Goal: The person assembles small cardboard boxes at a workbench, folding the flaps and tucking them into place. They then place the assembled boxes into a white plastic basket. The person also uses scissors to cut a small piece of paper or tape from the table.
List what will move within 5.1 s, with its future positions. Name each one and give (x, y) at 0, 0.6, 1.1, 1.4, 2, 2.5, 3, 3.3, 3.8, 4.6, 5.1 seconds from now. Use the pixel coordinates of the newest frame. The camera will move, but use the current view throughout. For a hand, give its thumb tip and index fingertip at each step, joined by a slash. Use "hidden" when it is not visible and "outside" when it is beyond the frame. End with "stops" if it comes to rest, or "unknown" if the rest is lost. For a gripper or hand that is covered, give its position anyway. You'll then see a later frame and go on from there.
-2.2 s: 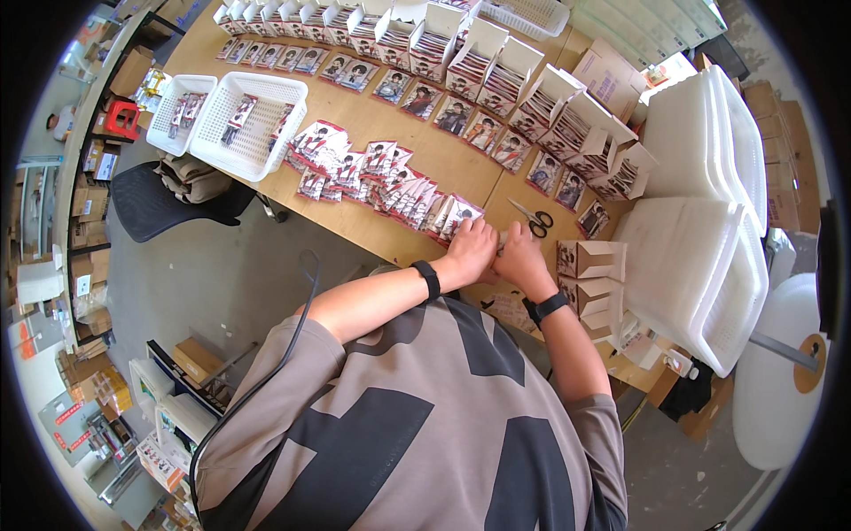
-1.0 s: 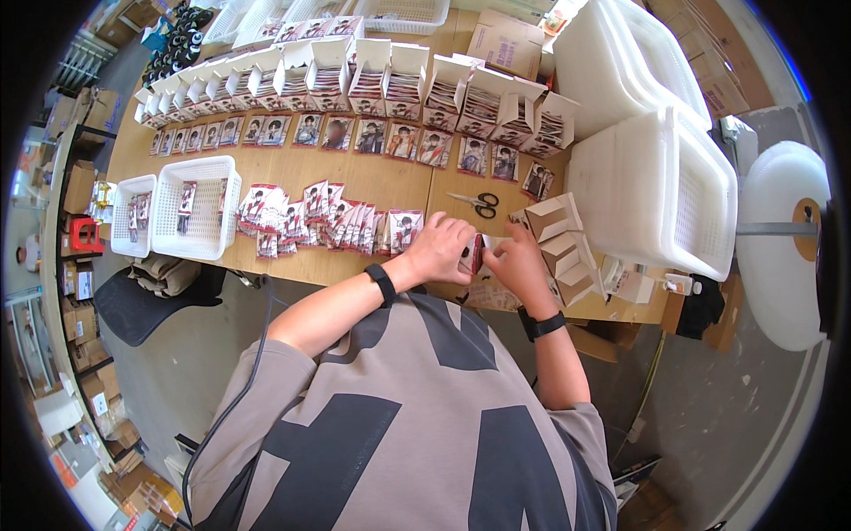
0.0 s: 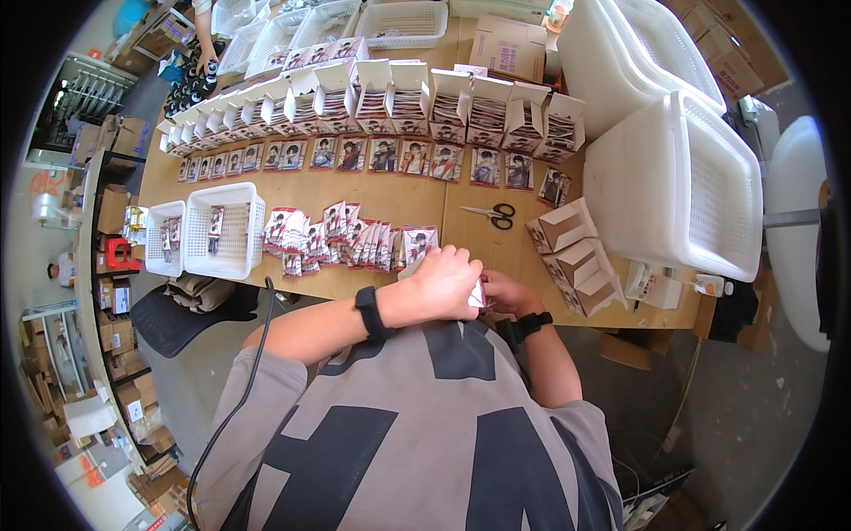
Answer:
printed card box: (472, 289) (428, 264) (459, 246) (466, 243) (412, 222) (327, 202) (339, 206) (463, 226) (628, 352) (752, 221) (739, 225)
stack of red and white card packets: hidden hidden hidden hidden (485, 258) (462, 266) (463, 256) (473, 255) (490, 253) stops
left hand: (467, 308)/(468, 271) (423, 256)/(400, 218) (450, 249)/(424, 202) (458, 252)/(434, 201) (397, 222)/(382, 190) (299, 208)/(294, 191) (308, 219)/(308, 201) (428, 252)/(424, 201) (460, 261)/(463, 226) (440, 246)/(439, 221) (419, 243)/(421, 229)
right hand: (468, 287)/(452, 282) (439, 280)/(424, 267) (470, 251)/(452, 239) (477, 240)/(461, 228) (508, 251)/(488, 248) (470, 246)/(463, 250) (474, 228)/(477, 231) (498, 248)/(500, 213) (609, 370)/(645, 351) (745, 234)/(775, 249) (615, 303)/(623, 299)

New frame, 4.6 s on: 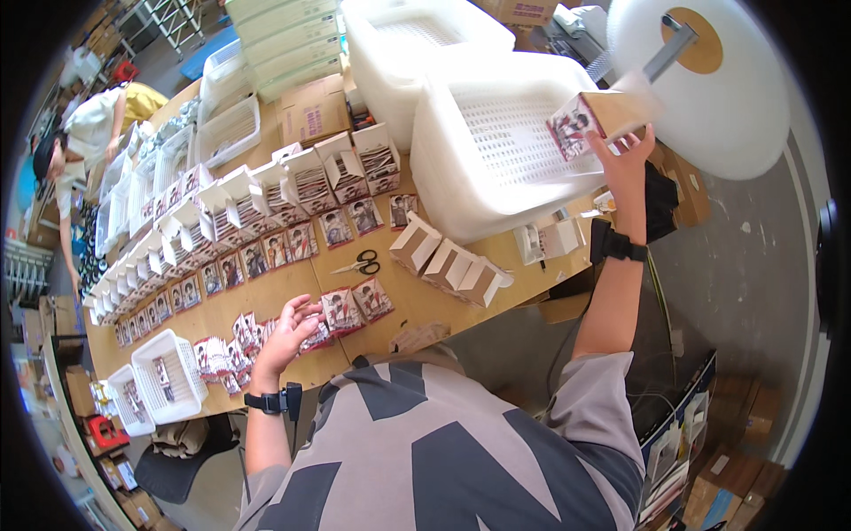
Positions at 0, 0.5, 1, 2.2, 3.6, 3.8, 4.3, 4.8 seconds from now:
printed card box: (592, 122) (581, 140) stops
empty printed card box: (481, 281) (483, 283) (610, 210) (541, 142) hidden hidden hidden hidden
empty printed card box: (449, 265) (449, 265) (449, 265) (501, 258) (492, 97) stops
empty printed card box: (416, 244) (416, 244) (416, 244) (416, 244) (416, 244) (416, 244) (445, 246) (561, 136)
left hand: (313, 320)/(308, 297) (297, 324)/(299, 311) (293, 314)/(300, 302) (257, 317)/(265, 309) (236, 322)/(244, 312) (235, 318)/(244, 309) (227, 320)/(236, 309) (227, 318)/(235, 307)
right hand: (594, 139)/(642, 129) (506, 282)/(513, 274) (686, 175)/(681, 181) (605, 226)/(605, 229) (577, 156)/(584, 136) (427, 233)/(437, 216) (546, 197)/(547, 185) (641, 90)/(641, 82)

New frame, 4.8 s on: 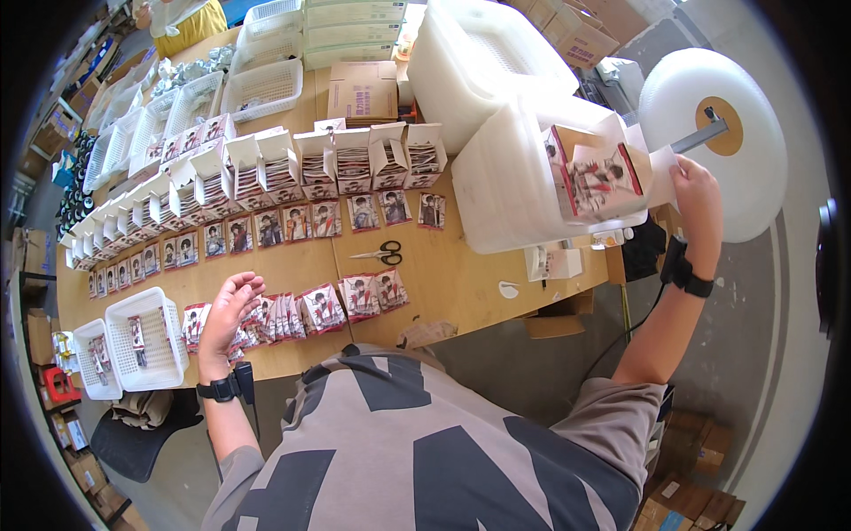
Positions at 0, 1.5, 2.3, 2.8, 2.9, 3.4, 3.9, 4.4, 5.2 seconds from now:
empty printed card box: (605, 179) (577, 173) stops
printed card box: (217, 130) (208, 131) (226, 131) (238, 103) (283, 154) (439, 290) (443, 294) (445, 290) (447, 287)
left hand: (243, 287)/(250, 277) (216, 136)/(208, 132) (231, 125)/(221, 119) (243, 99)/(236, 64) (293, 157)/(287, 111) (446, 298)/(434, 266) (428, 310)/(425, 290) (454, 321)/(428, 286) (448, 311)/(441, 276)
right hand: (676, 162)/(676, 154) (485, 379)/(493, 371) (457, 457)/(466, 454) (450, 361)/(460, 350) (434, 339)/(447, 317) (433, 318)/(449, 272) (448, 306)/(449, 273) stops

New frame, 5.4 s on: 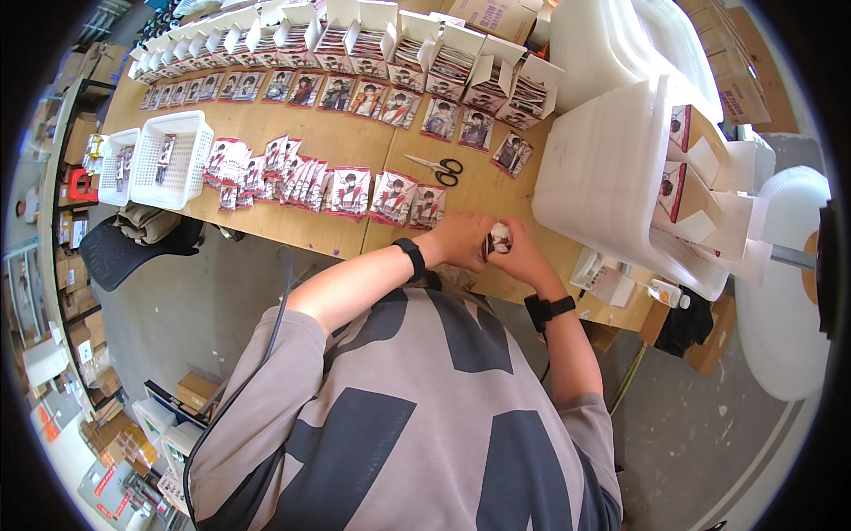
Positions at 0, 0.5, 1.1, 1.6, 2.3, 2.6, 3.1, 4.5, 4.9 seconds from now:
printed card box: (496, 240) (493, 243) (493, 241) (490, 244) (492, 244) (491, 243) (490, 244) (427, 233) (377, 210)
stack of red and white card packets: hidden hidden (492, 238) (488, 245) (490, 244) (493, 243) (503, 240) (464, 224) (460, 221)
left hand: (480, 261)/(490, 226) (472, 259)/(485, 222) (489, 223)/(474, 222) (487, 224)/(472, 225) (487, 228)/(474, 233) (488, 228)/(477, 232) (482, 268)/(488, 222) (412, 264)/(424, 203) (360, 250)/(343, 164)
right hand: (490, 253)/(501, 225) (507, 242)/(519, 224) (527, 252)/(535, 241) (488, 263)/(502, 259) (483, 257)/(506, 235) (478, 258)/(505, 240) (494, 245)/(504, 232) (467, 230)/(455, 214) (471, 218)/(468, 206)

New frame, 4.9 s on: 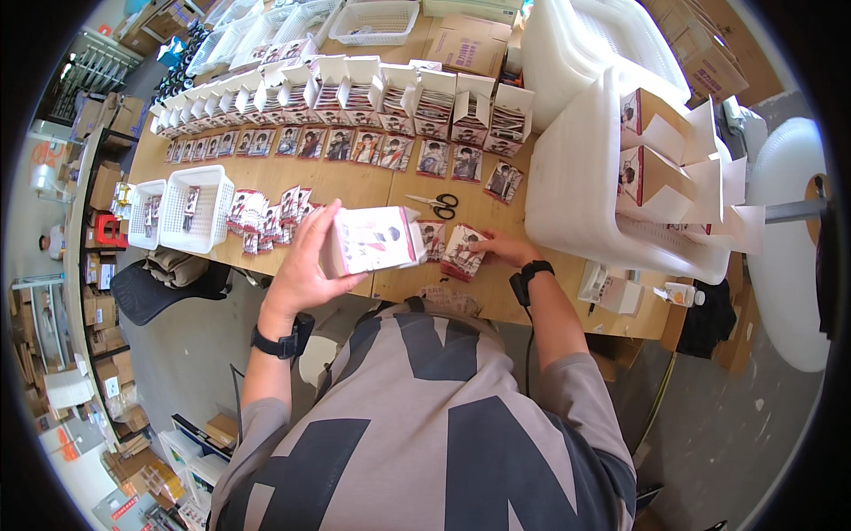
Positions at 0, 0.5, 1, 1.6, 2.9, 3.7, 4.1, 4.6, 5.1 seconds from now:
printed card box: (371, 240) (432, 249) (727, 272) (710, 211) (709, 210) hidden hidden hidden hidden
stack of red and white card packets: (464, 252) hidden hidden (504, 263) (504, 263) (504, 263) (504, 263) (504, 263) hidden
printed card box: hidden hidden hidden (299, 42) (299, 42) (300, 52) (309, 54) (304, 14) (453, 239)
left hand: (360, 277)/(338, 204) (400, 306)/(380, 206) (572, 337)/(619, 254) (466, 281)/(471, 209) (377, 261)/(359, 208) (305, 52)/(298, 49) (312, 60)/(303, 44) (296, 12)/outside (459, 254)/(430, 197)
right hand: (472, 247)/(471, 238) (512, 306)/(486, 250) (700, 300)/(717, 276) (695, 241)/(717, 229) (723, 223)/(730, 217) (590, 447)/(596, 445) (527, 458)/(531, 458) (525, 398)/(533, 393) (456, 295)/(482, 222)

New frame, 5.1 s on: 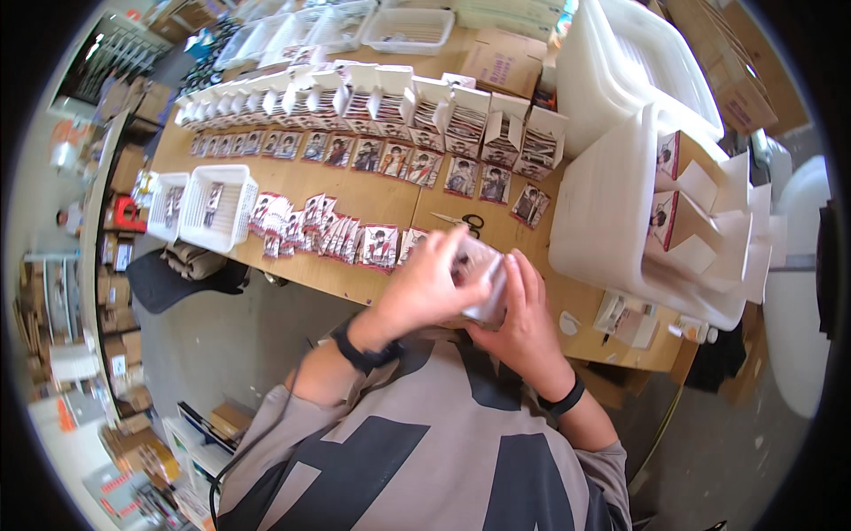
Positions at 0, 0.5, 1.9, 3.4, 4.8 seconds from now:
printed card box: (479, 276) (533, 280) (498, 316) (547, 352) (485, 338)
left hand: (483, 287)/(458, 226) (537, 319)/(497, 251) (469, 329)/(477, 270) (508, 370)/(568, 318) (425, 338)/(454, 270)
right hand: (476, 325)/(508, 258) (505, 311)/(573, 262) (534, 344)/(533, 326) (529, 334)/(503, 285) (555, 344)/(541, 306)

